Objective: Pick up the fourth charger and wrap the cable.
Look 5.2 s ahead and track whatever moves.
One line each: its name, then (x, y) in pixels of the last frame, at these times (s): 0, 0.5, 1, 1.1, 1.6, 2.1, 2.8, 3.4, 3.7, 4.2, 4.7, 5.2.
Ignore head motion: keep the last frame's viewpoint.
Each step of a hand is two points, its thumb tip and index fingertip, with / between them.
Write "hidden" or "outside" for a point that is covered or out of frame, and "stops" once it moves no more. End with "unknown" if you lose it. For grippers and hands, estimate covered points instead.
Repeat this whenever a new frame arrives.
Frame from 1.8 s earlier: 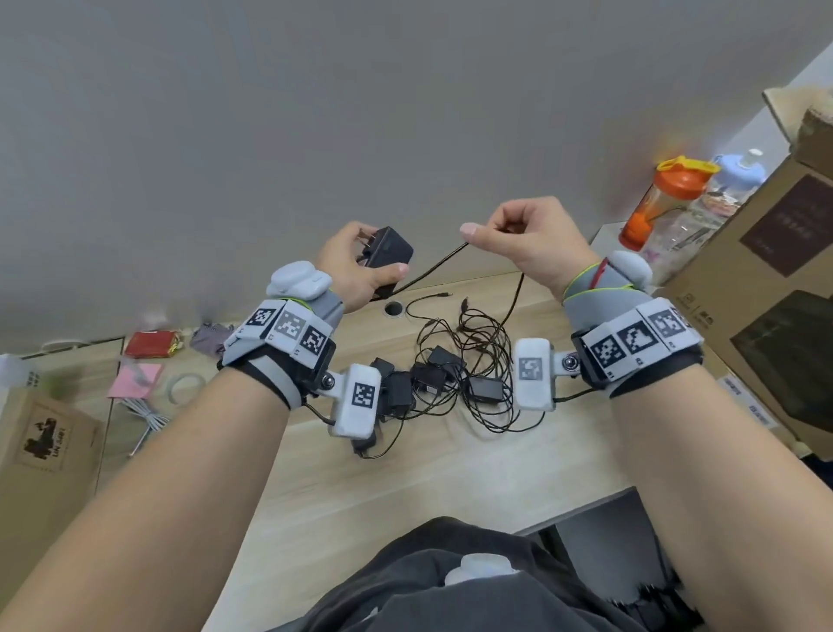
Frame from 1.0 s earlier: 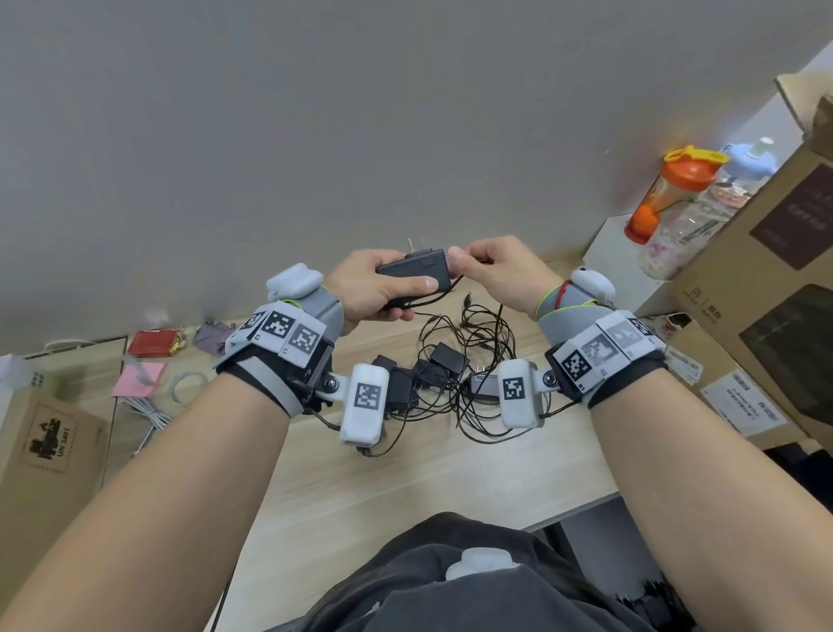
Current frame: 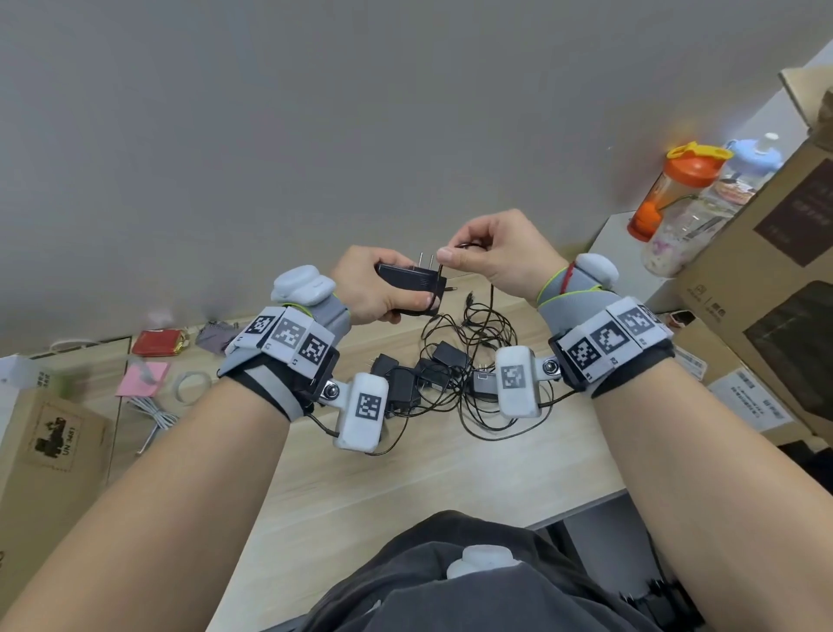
black charger with cable: (411, 283) (422, 276) (388, 237) (382, 242) (389, 260) (418, 274) (402, 227) (383, 252) (406, 274) (416, 251) (375, 245) (408, 274)
left hand: (432, 301)/(419, 279) (445, 297)/(438, 274) (419, 240)/(395, 234) (413, 246)/(388, 240) (418, 280)/(394, 262) (441, 298)/(417, 276) (433, 237)/(407, 227) (409, 272)/(387, 251) (427, 301)/(406, 275) (442, 274)/(421, 252) (407, 258)/(373, 243) (433, 300)/(406, 272)
right hand: (433, 253)/(448, 260) (438, 239)/(444, 263) (413, 277)/(402, 298) (410, 281)/(402, 303) (408, 261)/(421, 287) (429, 240)/(450, 244) (418, 263)/(407, 284) (409, 250)/(420, 267) (414, 238)/(434, 244) (433, 242)/(434, 268) (404, 267)/(407, 285) (424, 233)/(438, 240)

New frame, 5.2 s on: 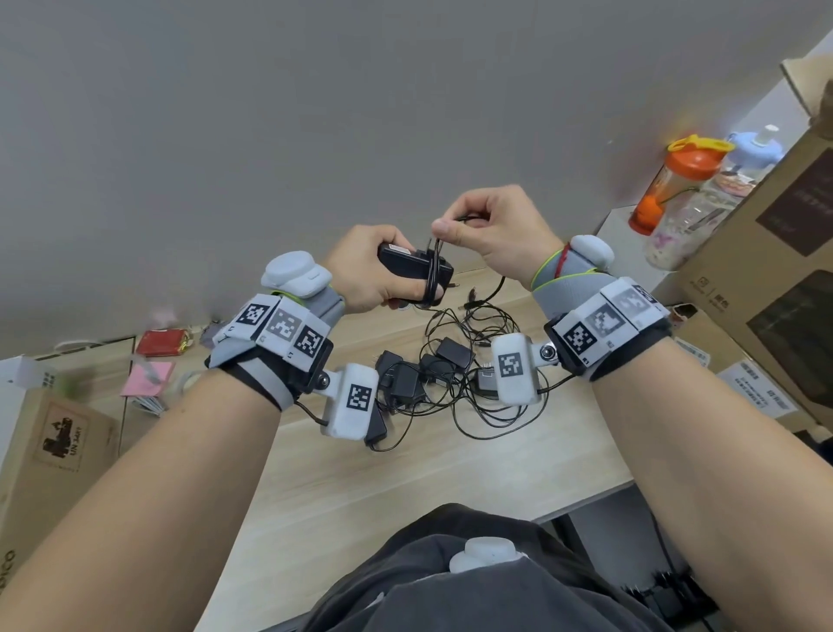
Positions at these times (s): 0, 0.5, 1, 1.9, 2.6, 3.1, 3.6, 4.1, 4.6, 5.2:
black charger with cable: (415, 267) (421, 246) (378, 217) (401, 271) (388, 252) (397, 253) stops
left hand: (440, 293)/(413, 265) (449, 266)/(422, 243) (413, 224)/(377, 216) (419, 287)/(417, 257) (392, 249)/(385, 238) (403, 249)/(392, 237) (398, 247)/(387, 243) (407, 249)/(396, 241) stops
right hand: (431, 226)/(445, 233) (439, 234)/(441, 256) (412, 271)/(408, 290) (417, 255)/(437, 230) (405, 269)/(416, 282) (413, 249)/(426, 248) (411, 262)/(420, 239) (416, 256)/(426, 243) (407, 259)/(417, 237) (418, 252)/(426, 242)

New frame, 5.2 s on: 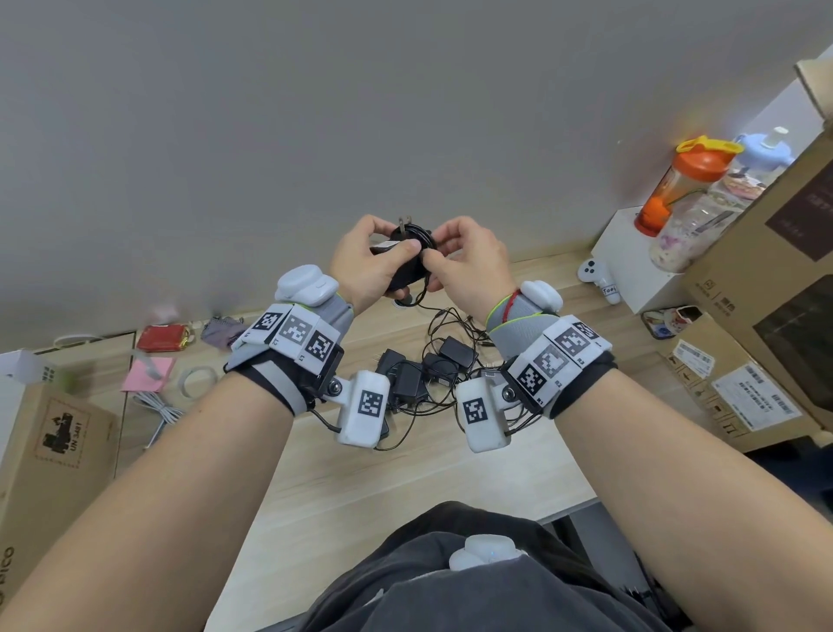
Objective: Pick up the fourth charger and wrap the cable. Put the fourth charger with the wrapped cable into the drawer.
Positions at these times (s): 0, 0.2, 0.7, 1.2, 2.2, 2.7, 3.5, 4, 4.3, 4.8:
black charger with cable: (405, 257) (405, 257) (407, 256) (396, 256) (423, 280) (455, 288) (606, 384) (665, 511) (672, 556) (638, 564)
left hand: (415, 242)/(399, 237) (415, 239)/(400, 237) (415, 238)/(405, 235) (397, 221)/(404, 244) (429, 261)/(426, 268) (455, 266)/(454, 272) (579, 366)/(585, 367) (634, 506)/(640, 495) (641, 553)/(654, 557) (604, 565)/(601, 562)
right hand: (426, 251)/(434, 241) (429, 245)/(438, 237) (438, 255)/(445, 234) (429, 247)/(423, 231) (450, 240)/(455, 242) (472, 262)/(460, 275) (602, 383)/(603, 381) (656, 502)/(660, 505) (658, 546)/(659, 541) (637, 560)/(642, 552)

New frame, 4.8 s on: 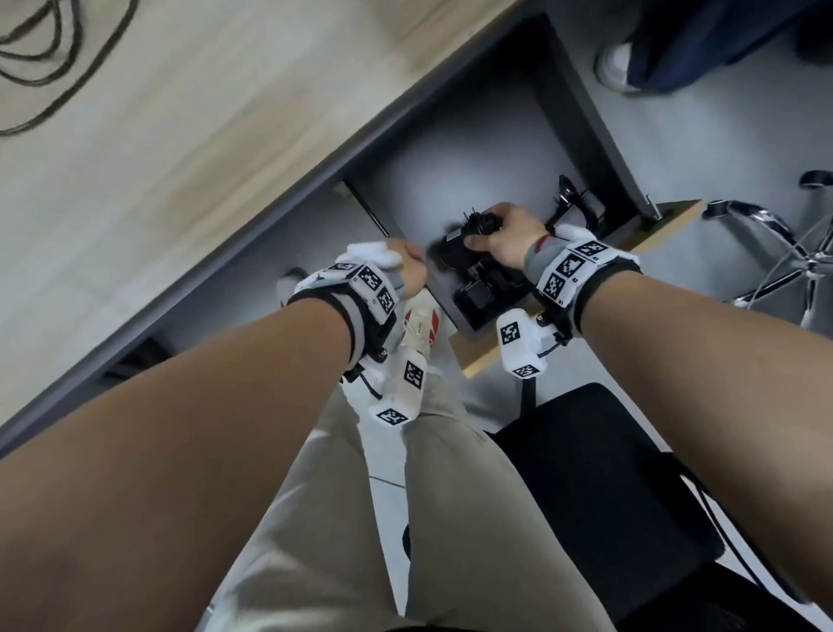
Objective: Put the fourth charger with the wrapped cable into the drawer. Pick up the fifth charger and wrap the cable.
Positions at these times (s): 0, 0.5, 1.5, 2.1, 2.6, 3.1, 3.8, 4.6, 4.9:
left hand: (414, 264)/(419, 257) (416, 269)/(419, 247) (405, 202)/(418, 191) outside outside outside unknown
right hand: (467, 238)/(482, 221) (456, 256)/(471, 231) (431, 169)/(432, 169) outside outside outside unknown

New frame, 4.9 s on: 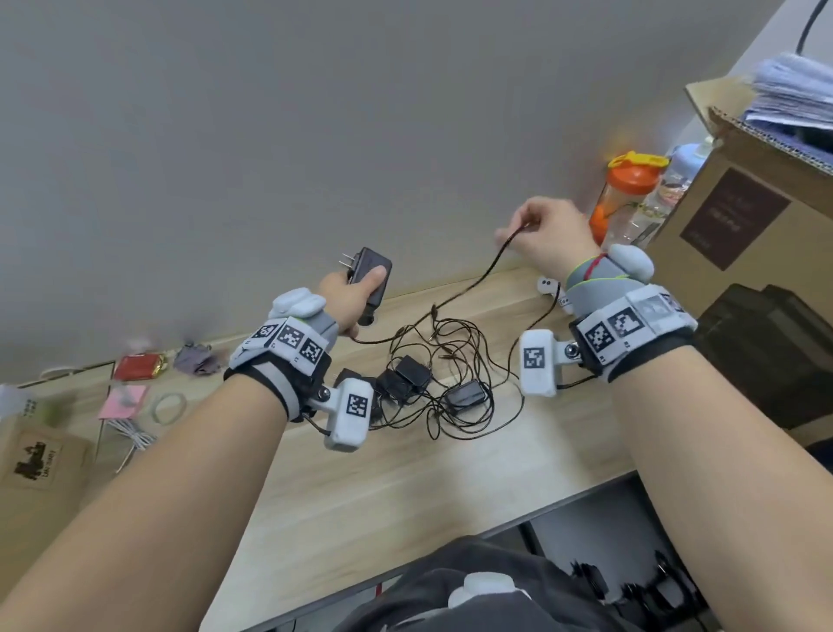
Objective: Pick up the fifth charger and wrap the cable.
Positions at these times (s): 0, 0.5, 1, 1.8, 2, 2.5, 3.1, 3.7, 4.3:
black charger with cable: (370, 276) (406, 240) (415, 288) (407, 250) (400, 257) (414, 269) (450, 297) (441, 256) (402, 248)
left hand: (380, 267)/(366, 287) (413, 225)/(412, 248) (434, 288)/(417, 298) (439, 254)/(417, 262) (437, 262)/(406, 271) (442, 280)/(416, 283) (460, 313)/(442, 303) (465, 274)/(445, 264) (423, 255)/(401, 256)
right hand: (500, 235)/(516, 236) (399, 320)/(400, 333) (437, 256)/(436, 279) (442, 264)/(446, 288) (441, 271)/(449, 283) (434, 253)/(448, 261) (444, 226)/(459, 233) (451, 225)/(441, 256) (426, 256)/(428, 280)

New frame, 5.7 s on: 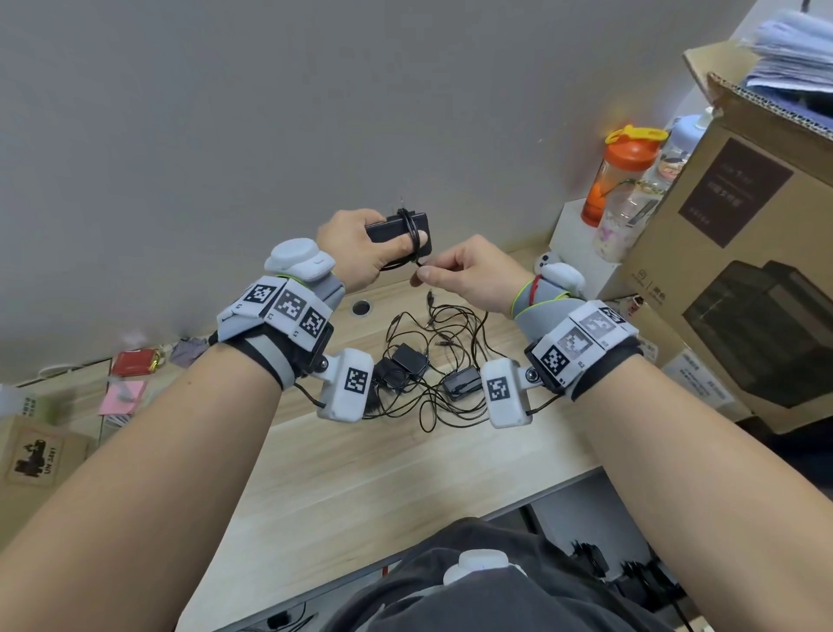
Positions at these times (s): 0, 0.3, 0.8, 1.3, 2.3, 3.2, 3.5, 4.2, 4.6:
black charger with cable: (400, 235) (394, 252) (430, 274) (420, 225) (436, 271) (374, 247) (398, 263) (399, 243) (411, 243)
left hand: (424, 232)/(394, 246) (415, 254)/(387, 259) (455, 289)/(430, 279) (450, 226)/(408, 236) (462, 288)/(418, 272) (404, 244)/(364, 251) (418, 269)/(392, 248) (398, 235)/(401, 228) (408, 238)/(411, 223)
right hand: (417, 268)/(414, 281) (412, 249)/(418, 264) (433, 228)/(446, 239) (422, 254)/(425, 282) (441, 223)/(449, 240) (413, 266)/(411, 281) (420, 253)/(415, 247) (417, 254)/(429, 244) (422, 251)/(443, 233)

